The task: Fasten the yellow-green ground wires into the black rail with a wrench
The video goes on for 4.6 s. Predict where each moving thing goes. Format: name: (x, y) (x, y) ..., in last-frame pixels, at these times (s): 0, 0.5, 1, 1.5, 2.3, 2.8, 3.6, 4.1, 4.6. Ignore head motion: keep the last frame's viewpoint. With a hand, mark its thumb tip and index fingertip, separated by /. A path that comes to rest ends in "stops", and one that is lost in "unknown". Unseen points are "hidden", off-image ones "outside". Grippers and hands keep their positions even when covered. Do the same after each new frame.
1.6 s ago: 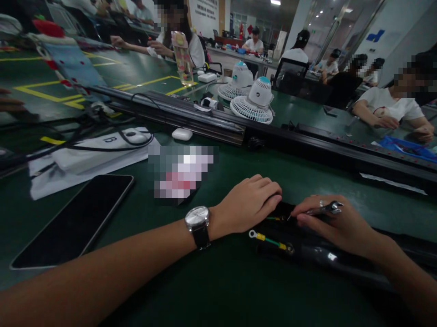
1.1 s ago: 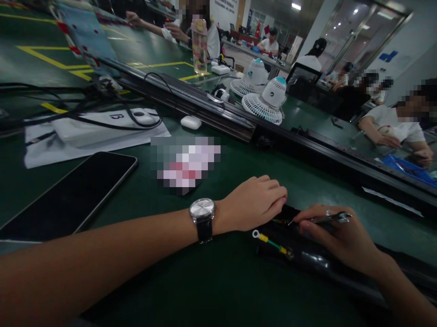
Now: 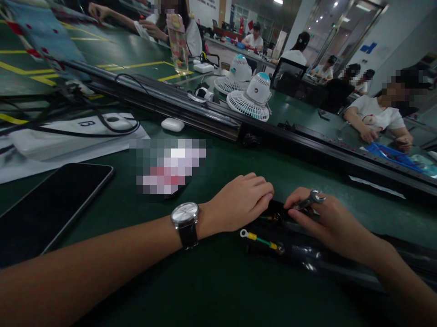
silver open-end wrench: (305, 203) (305, 198) (302, 195) (300, 191) (302, 188) (304, 197) (301, 197) (305, 196) (299, 192)
left hand: (273, 197)/(272, 202) (273, 197)/(274, 198) (275, 196)/(286, 189) (275, 197)/(303, 184) (286, 195)/(315, 190) (304, 200)/(326, 193) (302, 197)/(315, 193) (315, 205)/(318, 196) (301, 198)/(297, 193)
right hand: (292, 212)/(285, 210) (294, 203)/(286, 216) (292, 201)/(285, 208) (291, 202)/(292, 220) (292, 206)/(287, 219) (289, 209)/(288, 218) (287, 212)/(285, 216) (288, 208)/(287, 221) (289, 201)/(292, 213)

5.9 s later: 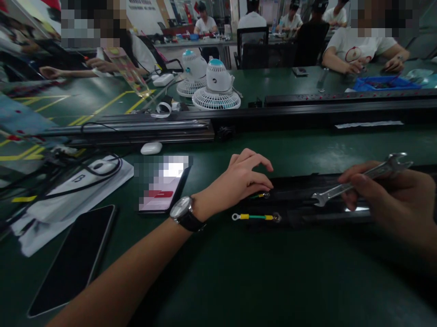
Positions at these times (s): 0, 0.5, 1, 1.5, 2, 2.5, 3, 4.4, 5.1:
silver open-end wrench: (362, 179) (332, 197) (332, 200) (333, 201) (332, 202) (331, 204) (331, 205) (309, 205) (298, 199)
left hand: (269, 191)/(273, 191) (268, 194)/(272, 197) (270, 192)/(271, 195) (268, 195)/(271, 195) (264, 189)/(274, 193) (267, 190)/(271, 193) (269, 195)/(271, 195) (269, 194)/(277, 178) (271, 197)/(276, 182)
right hand: (347, 179)/(342, 185) (320, 202)/(316, 202) (318, 203)/(315, 205) (318, 207)/(314, 208) (318, 209)/(314, 209) (317, 211)/(312, 210) (317, 211)/(312, 210) (292, 214)/(294, 215) (281, 208)/(287, 214)

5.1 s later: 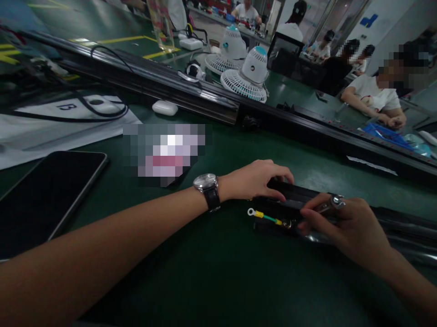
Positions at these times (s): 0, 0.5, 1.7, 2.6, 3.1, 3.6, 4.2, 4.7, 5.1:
silver open-end wrench: (322, 209) (316, 208) (312, 206) (318, 207) (314, 206) (327, 203) (327, 206) (319, 202) (315, 205)
left hand: (284, 200)/(293, 187) (283, 200)/(293, 188) (280, 190)/(294, 188) (284, 201)/(292, 188) (282, 199)/(291, 188) (283, 202)/(293, 187) (287, 202)/(297, 185) (286, 201)/(295, 188) (279, 193)/(295, 188)
right hand: (301, 213)/(303, 221) (303, 213)/(297, 221) (300, 211)/(299, 225) (301, 211)/(301, 218) (299, 210)/(300, 223) (312, 210)/(306, 214) (304, 211)/(307, 224) (299, 208)/(303, 226) (303, 211)/(290, 211)

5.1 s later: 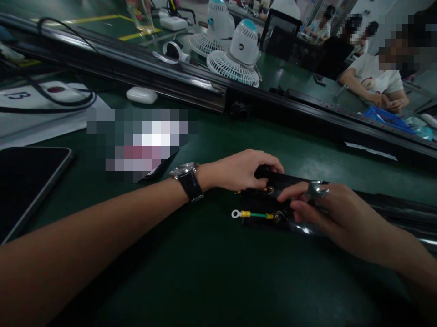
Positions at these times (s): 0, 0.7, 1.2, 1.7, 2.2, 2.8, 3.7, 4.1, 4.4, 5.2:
silver open-end wrench: (307, 198) (316, 196) (309, 196) (299, 191) (330, 186) (342, 185) (339, 185) (338, 182) stops
white earbuds case: (141, 94) (141, 94) (141, 94) (141, 94) (141, 94) (142, 98) (131, 102) (136, 97) (136, 99) (137, 101)
left hand: (269, 186)/(286, 180) (274, 189)/(290, 177) (273, 192)/(286, 180) (279, 191)/(292, 173) (210, 120)/(218, 115) (146, 110)/(147, 99) (137, 109)/(134, 100) (140, 99)/(136, 88) (143, 102)/(138, 95) (145, 103)/(138, 95)
right hand: (293, 205)/(279, 206) (301, 199)/(295, 206) (295, 205)/(290, 213) (294, 201)/(287, 209) (324, 192)/(308, 196) (335, 183)/(324, 193) (333, 189)/(317, 194) (334, 187)/(317, 194) (332, 187)/(316, 193) (331, 185)/(317, 194)

